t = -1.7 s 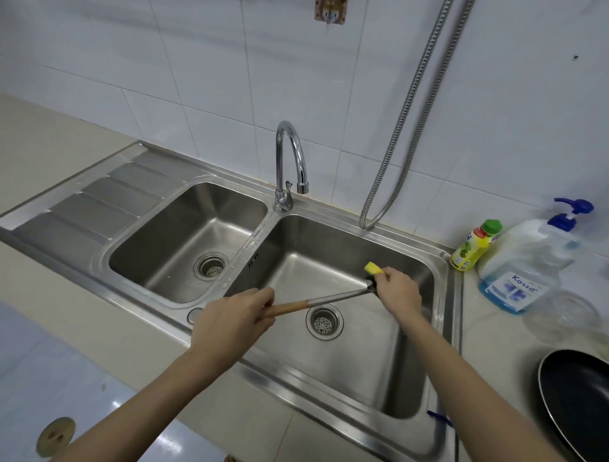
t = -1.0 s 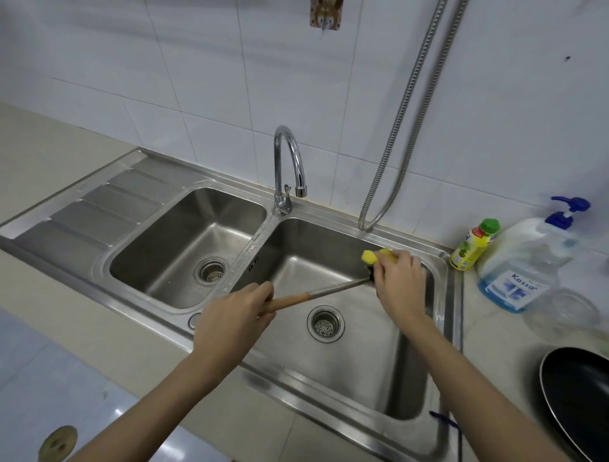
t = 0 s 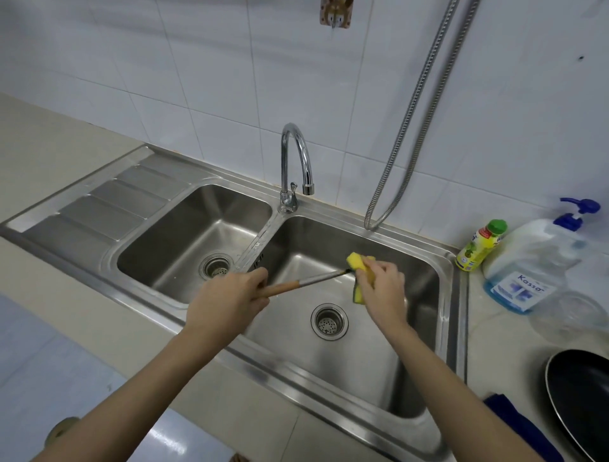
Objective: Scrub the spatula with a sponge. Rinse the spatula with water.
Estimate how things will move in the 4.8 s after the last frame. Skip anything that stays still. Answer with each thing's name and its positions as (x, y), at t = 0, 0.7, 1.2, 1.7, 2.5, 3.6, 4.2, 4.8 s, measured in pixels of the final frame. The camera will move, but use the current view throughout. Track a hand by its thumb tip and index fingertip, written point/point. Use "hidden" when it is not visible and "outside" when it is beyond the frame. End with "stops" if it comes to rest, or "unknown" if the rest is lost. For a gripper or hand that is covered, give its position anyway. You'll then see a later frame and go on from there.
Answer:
metal spatula with wooden handle: (310, 281) (318, 307) (316, 309) (329, 298) (358, 313) (263, 270) (264, 264) (265, 263)
yellow sponge: (358, 270) (353, 270) (315, 294) (377, 272) (397, 280) hidden (488, 349) (488, 349)
left hand: (268, 293)/(258, 288) (283, 317)/(276, 340) (293, 315)/(283, 330) (270, 327)/(264, 316) (318, 321)/(308, 338) (230, 293)/(226, 314) (236, 288)/(234, 308) (237, 285)/(236, 307)
right hand: (364, 269)/(363, 260) (360, 282)/(356, 267) (323, 296)/(314, 289) (389, 276)/(387, 271) (401, 293)/(402, 277) (313, 200)/(314, 197) (288, 192)/(282, 187) (285, 192)/(281, 187)

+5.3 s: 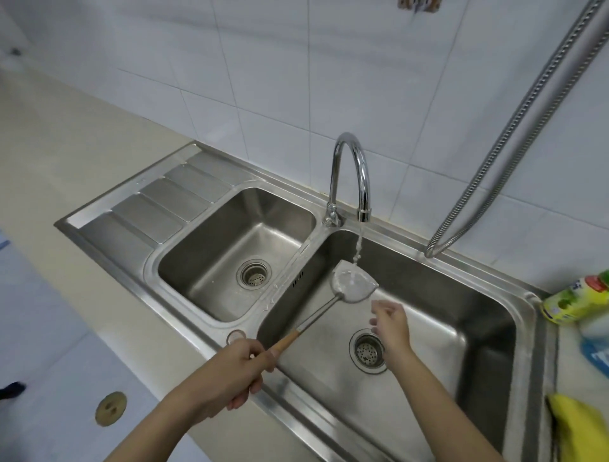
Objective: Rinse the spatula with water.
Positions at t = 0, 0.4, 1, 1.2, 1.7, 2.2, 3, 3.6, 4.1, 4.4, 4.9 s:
metal spatula with wooden handle: (306, 324) (303, 340) (318, 343) (320, 325) (313, 309) (305, 328) (311, 325) (291, 324) (287, 307) (287, 308) (351, 375)
chrome faucet lever: (336, 216) (336, 216) (336, 216) (336, 216) (336, 216) (336, 216) (336, 216) (336, 216) (333, 213) (343, 205) (346, 211)
left hand: (277, 348)/(271, 370) (266, 376)/(271, 379) (282, 370)/(292, 398) (301, 348)/(309, 366) (287, 330)/(287, 345) (274, 346)/(270, 357) (279, 351)/(276, 360) (258, 348)/(259, 351) (257, 326)/(251, 321) (249, 334)/(240, 330) (307, 377)/(290, 389)
right hand: (375, 301)/(378, 302) (362, 293)/(358, 289) (340, 273)/(351, 270) (322, 294)/(327, 279) (323, 312)/(334, 275) (359, 277)/(374, 268) (345, 317)/(364, 282) (361, 226)/(359, 220) (330, 202)/(330, 209) (340, 214)/(337, 201) (501, 448)/(506, 437)

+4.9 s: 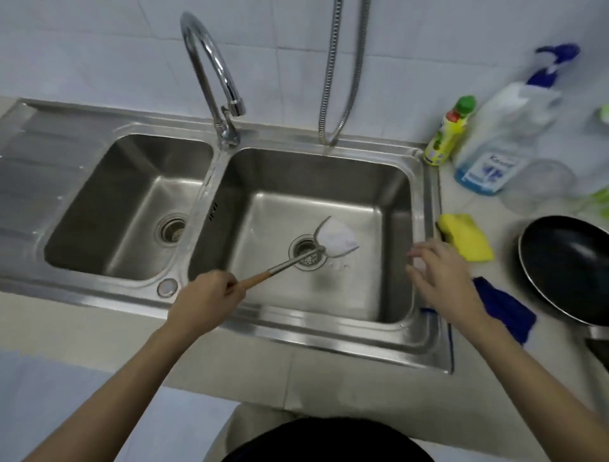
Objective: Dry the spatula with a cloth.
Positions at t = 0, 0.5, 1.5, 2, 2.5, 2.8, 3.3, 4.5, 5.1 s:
metal spatula with wooden handle: (281, 267) (323, 276) (316, 230) (303, 219) (305, 224) (295, 229) (296, 224) (258, 211) (265, 221)
dark blue cloth: (504, 310) (483, 311) (352, 192) (339, 191) (341, 193) (376, 171) (339, 172) (322, 180) (327, 177)
left hand: (241, 285)/(230, 301) (280, 292)/(274, 303) (287, 257)/(286, 270) (279, 244)/(276, 257) (278, 253)/(275, 267) (263, 263)/(259, 274) (266, 252)/(263, 265) (224, 242)/(221, 256) (230, 249)/(223, 261)
right hand: (408, 267)/(411, 259) (453, 328)/(488, 284) (347, 210)/(351, 176) (337, 186)/(341, 173) (333, 196)/(341, 173) (374, 171)/(389, 158) (336, 166)/(348, 151) (332, 188)/(331, 163) (331, 171)/(329, 152)

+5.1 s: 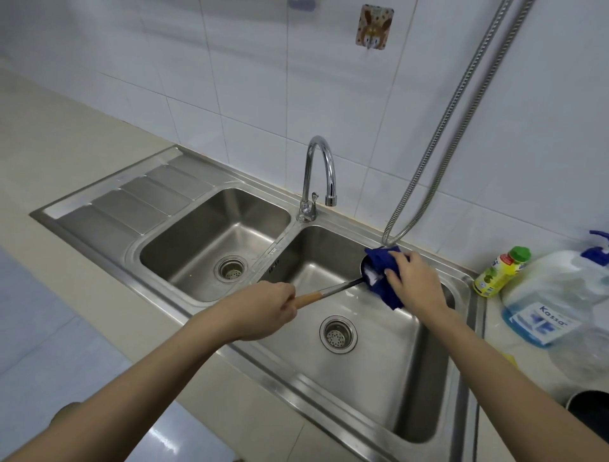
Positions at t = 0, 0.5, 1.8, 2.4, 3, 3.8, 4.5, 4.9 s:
metal spatula with wooden handle: (330, 291) (337, 306) (331, 308) (335, 293) (359, 300) (362, 292) (378, 244) (424, 315)
dark blue cloth: (384, 272) (392, 278) (413, 294) (356, 277) (403, 255) (383, 256) (421, 312) (514, 399)
left hand: (296, 302)/(286, 309) (306, 315)/(296, 327) (292, 324)/(285, 323) (306, 297)/(294, 301) (325, 317)/(331, 341) (333, 302)/(324, 322) (335, 265)/(324, 265) (381, 326)/(378, 342)
right hand: (387, 269)/(390, 253) (393, 274)/(391, 255) (402, 280)/(402, 284) (350, 280)/(356, 266) (398, 269)/(407, 254) (378, 262)/(387, 262) (423, 288)/(414, 299) (513, 388)/(511, 388)

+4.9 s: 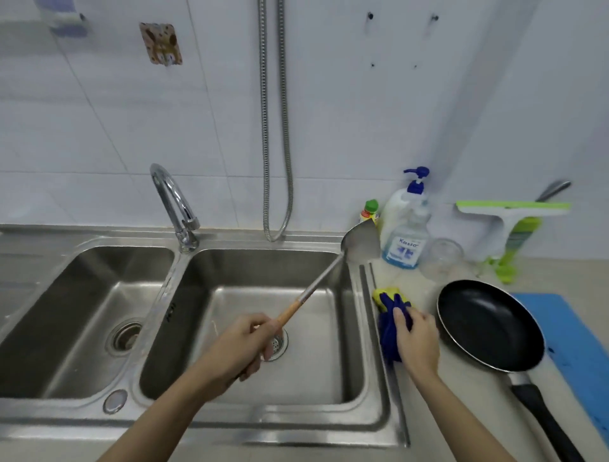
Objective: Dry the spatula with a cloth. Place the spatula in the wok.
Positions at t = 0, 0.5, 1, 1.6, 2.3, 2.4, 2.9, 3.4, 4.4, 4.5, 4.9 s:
metal spatula with wooden handle: (307, 292) (402, 305) (548, 379) outside hidden hidden hidden outside outside outside outside
dark blue cloth: (391, 325) (418, 342) stops
left hand: (275, 321)/(280, 337) (360, 321)/(363, 344) (470, 373)/(455, 386) outside outside outside unknown
right hand: (400, 312)/(400, 312) (442, 291)/(420, 297) (590, 377)/(574, 388) outside unknown

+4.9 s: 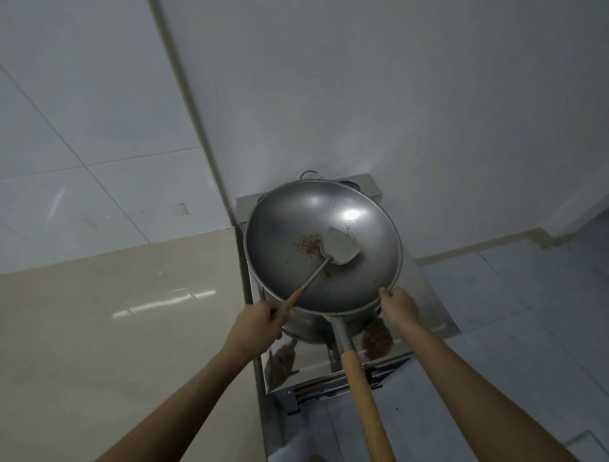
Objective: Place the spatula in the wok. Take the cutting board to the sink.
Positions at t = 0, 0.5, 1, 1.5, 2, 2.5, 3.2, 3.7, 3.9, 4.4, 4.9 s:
left hand: (288, 304)/(280, 324) (301, 293)/(289, 319) (182, 298)/(174, 317) outside outside outside outside outside outside outside unknown
right hand: (383, 287)/(384, 302) (390, 290)/(391, 304) (271, 244)/(274, 243) outside outside outside outside outside outside outside outside

